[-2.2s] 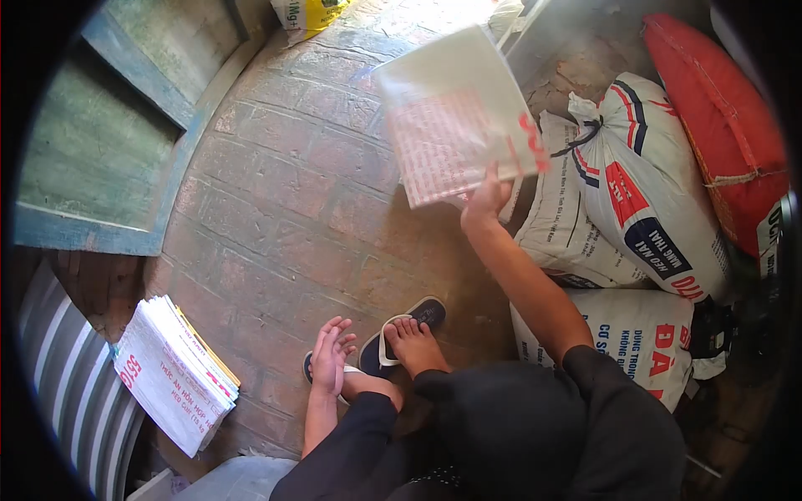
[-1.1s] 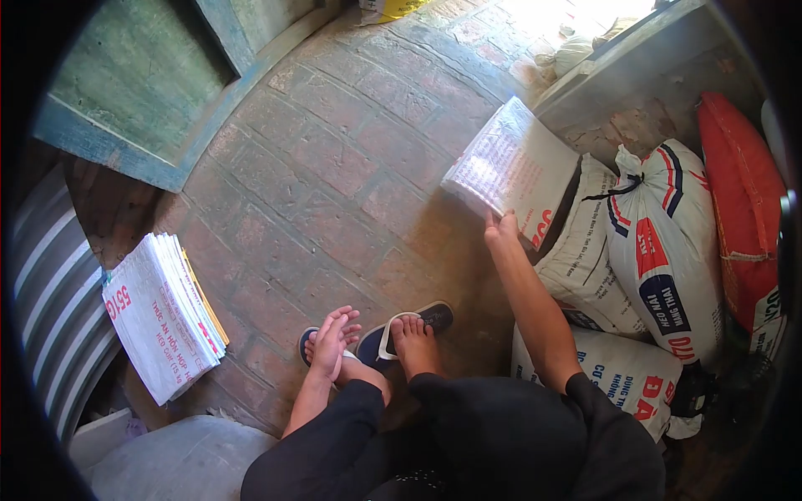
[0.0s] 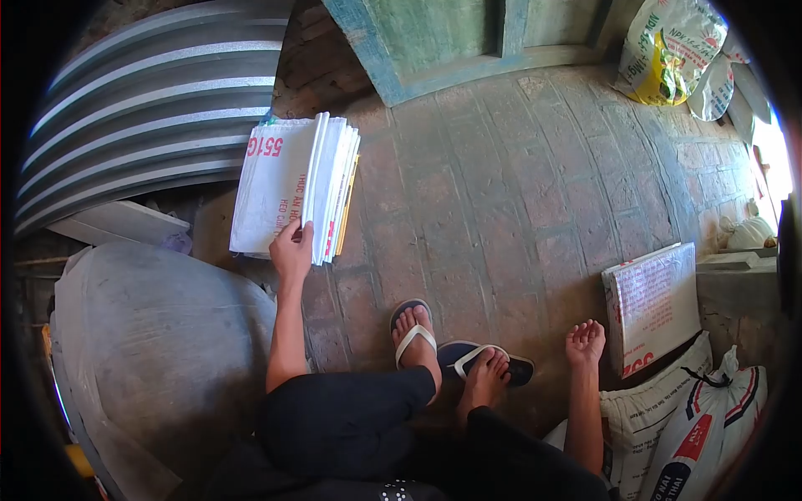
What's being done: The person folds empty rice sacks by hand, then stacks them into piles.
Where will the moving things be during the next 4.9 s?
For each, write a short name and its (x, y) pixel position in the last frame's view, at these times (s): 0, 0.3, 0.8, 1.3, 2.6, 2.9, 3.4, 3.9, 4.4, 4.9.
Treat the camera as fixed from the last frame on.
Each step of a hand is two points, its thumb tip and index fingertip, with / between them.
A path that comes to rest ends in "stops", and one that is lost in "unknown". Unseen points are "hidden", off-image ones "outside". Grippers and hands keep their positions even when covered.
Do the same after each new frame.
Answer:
white sack marked 551G: (281, 185) (333, 196) (490, 231) (496, 239) (460, 230) (481, 240) (492, 235) stops
navy flip-flop with white strap: (414, 334) (414, 334) (414, 334) (414, 334) (414, 334) (414, 334) (423, 338) (400, 307) (357, 363) (366, 371)
left hand: (310, 225)/(304, 220) (373, 237)/(368, 238) (394, 243)/(398, 241) (430, 291)/(435, 276) (340, 247)/(327, 238) (407, 315)/(406, 298) (420, 308)/(419, 300) (383, 277)/(381, 274) (469, 348)/(467, 337) (447, 327)/(445, 318)
right hand: (597, 320)/(594, 322) (565, 309)/(552, 303) (552, 310)/(562, 308) (534, 318)/(548, 297) (568, 301)/(575, 296) (529, 342)/(539, 331) (523, 370)/(528, 363) (524, 361)/(529, 354) stops

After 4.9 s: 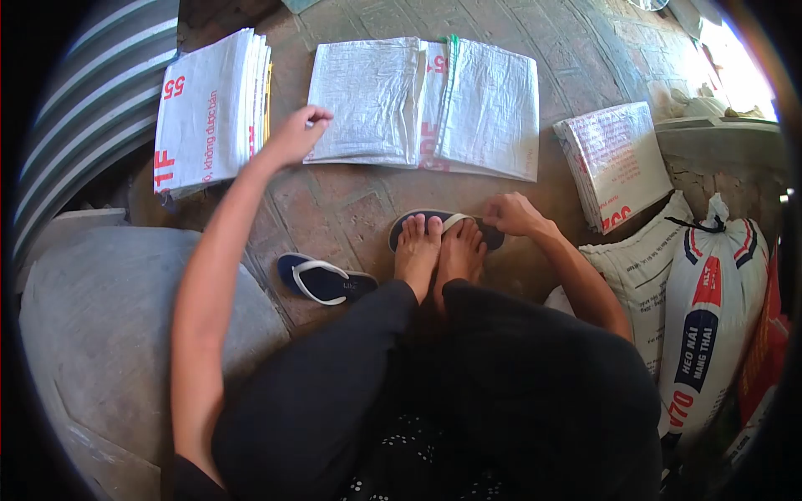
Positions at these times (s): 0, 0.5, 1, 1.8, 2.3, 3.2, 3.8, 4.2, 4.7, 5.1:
white sack marked 551G: (424, 106) (424, 106) (424, 106) (424, 103) (433, 223) (439, 223) (411, 252) (400, 240) (392, 182) (410, 150)
left hand: (394, 194)/(390, 186) (433, 230)/(428, 220) (443, 233)/(440, 214) (318, 147)/(301, 148) (319, 278)/(312, 253) (390, 185)/(385, 162) (381, 247)/(382, 245) (369, 252)/(375, 250) (355, 225)/(365, 222) (308, 114)/(308, 107)
right hand: (488, 220)/(491, 216) (480, 295)/(485, 308) (456, 251)/(467, 240) (529, 156)/(532, 158) (539, 283)/(539, 276) (499, 198)/(512, 173) (486, 235)/(489, 229) (494, 221)/(511, 184) (513, 141)/(534, 114) (524, 168)/(528, 163)

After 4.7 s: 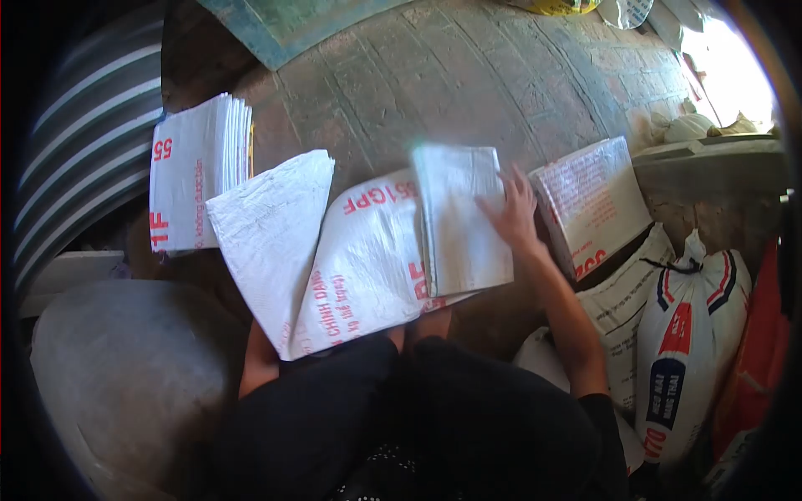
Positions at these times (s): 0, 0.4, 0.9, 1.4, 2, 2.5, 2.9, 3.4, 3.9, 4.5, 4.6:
white sack marked 551G: (367, 248) (382, 214) (391, 182) (416, 156) (432, 167) (432, 161) (449, 164) (558, 157) (604, 207) (599, 199) (599, 197)
left hand: (333, 294)/(343, 289) (282, 197)/(284, 186) (291, 217)/(283, 212) (368, 187)/(360, 165) (370, 245)/(367, 228) (356, 198)/(336, 196) (393, 200)/(398, 197) (407, 250)/(413, 250) (359, 237)/(365, 239) (326, 209)/(332, 206) (312, 197)/(317, 193)
right hand: (479, 206)/(501, 175) (493, 226)/(498, 219) (486, 247)/(494, 233) (465, 236)/(481, 222) (467, 251)/(477, 241) (463, 240)/(469, 232) (481, 232)/(475, 230) (583, 216)/(585, 201) (587, 237)/(577, 234) (579, 230)/(570, 224) (581, 228)/(568, 221)

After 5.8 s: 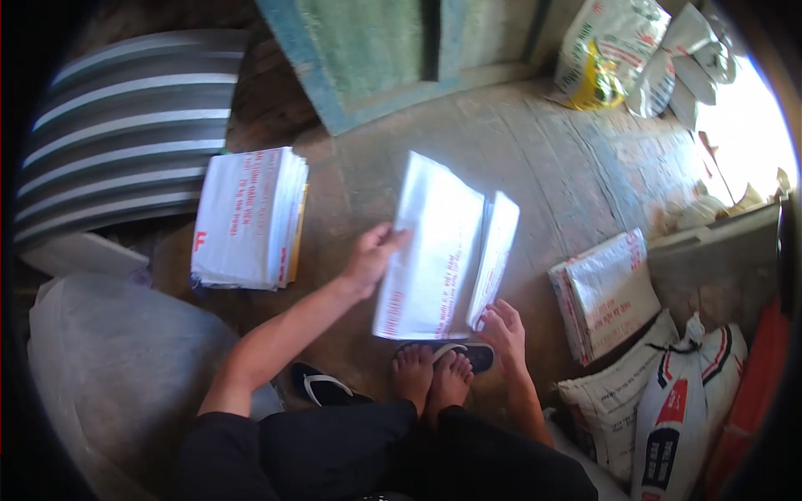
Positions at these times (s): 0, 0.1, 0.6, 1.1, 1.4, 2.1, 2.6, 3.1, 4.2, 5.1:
white sack marked 551F: (441, 253) (440, 248) (435, 249) (406, 240) (396, 235) (441, 244) (421, 239) (449, 245) (482, 250) (465, 256)
left hand: (405, 234)/(408, 229) (380, 224)/(377, 212) (392, 306)/(396, 291) (264, 224)/(261, 223) (247, 225)/(246, 223) (262, 231)/(259, 223) (328, 264)/(316, 240) (356, 294)/(348, 265) (432, 311)/(441, 289) (397, 283)/(395, 257)
right hand: (499, 313)/(499, 303) (514, 312)/(517, 303) (468, 323)/(476, 305) (469, 315)/(477, 301) (485, 307)/(489, 299) (577, 302)/(576, 295) (469, 329)/(481, 298) (474, 331)/(481, 307) (500, 313)/(484, 312) (469, 331)/(474, 322)

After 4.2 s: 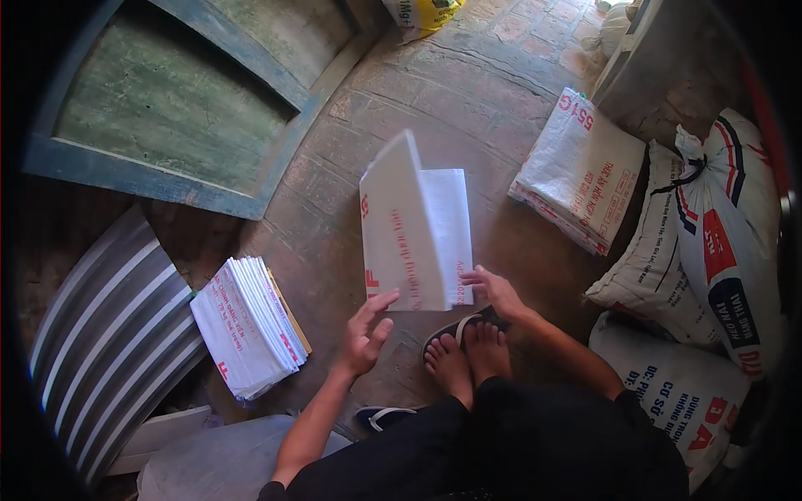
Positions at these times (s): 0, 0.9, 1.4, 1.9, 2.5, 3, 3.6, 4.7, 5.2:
white sack marked 551F: (411, 232) (415, 240) (428, 234) (509, 187) (585, 175) (586, 166) stops
white sack marked 551F: (238, 331) (238, 331) (238, 331) (238, 331) (238, 331) (238, 331) (230, 346) (242, 321) (377, 244)
left hand: (390, 320)/(390, 295) (376, 303)/(362, 283) (392, 299)/(398, 295) (435, 360)/(448, 362) (402, 342)/(412, 343) (366, 348)/(367, 337) (264, 347)/(252, 345) (274, 324)/(268, 323) (301, 309)/(299, 302)
right hand: (475, 270)/(465, 276) (465, 302)/(468, 289) (468, 295)/(463, 290) (565, 226)/(563, 214) (573, 226)/(572, 225) (552, 216)/(544, 216) (232, 62)/(246, 67) (373, 300)/(371, 270) (469, 237)/(472, 216)

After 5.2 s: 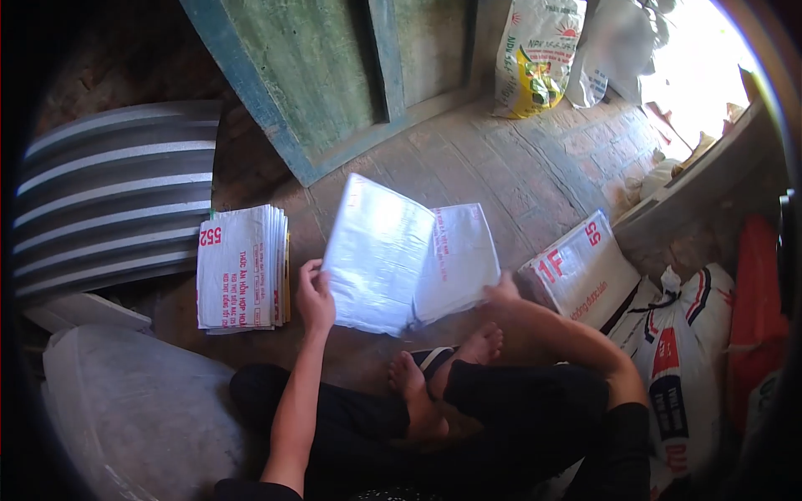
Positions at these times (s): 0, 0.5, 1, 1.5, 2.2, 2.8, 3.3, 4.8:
white sack marked 551F: (409, 258) (410, 270) (419, 256) (424, 257) (385, 250) (381, 255) (390, 254) (428, 249)
left hand: (328, 274)/(328, 268) (361, 343)/(337, 303) (353, 311)/(349, 301) (329, 286)/(337, 289) (294, 294)/(308, 284) (303, 288)/(306, 291) (306, 292)/(309, 293) (315, 285)/(311, 281)
right hand: (480, 287)/(488, 273) (491, 304)/(497, 268) (496, 286)/(508, 266) (513, 280)/(518, 270) (518, 260)/(533, 270) (512, 289)/(516, 276) (436, 304)/(459, 283) (534, 261)/(546, 253)

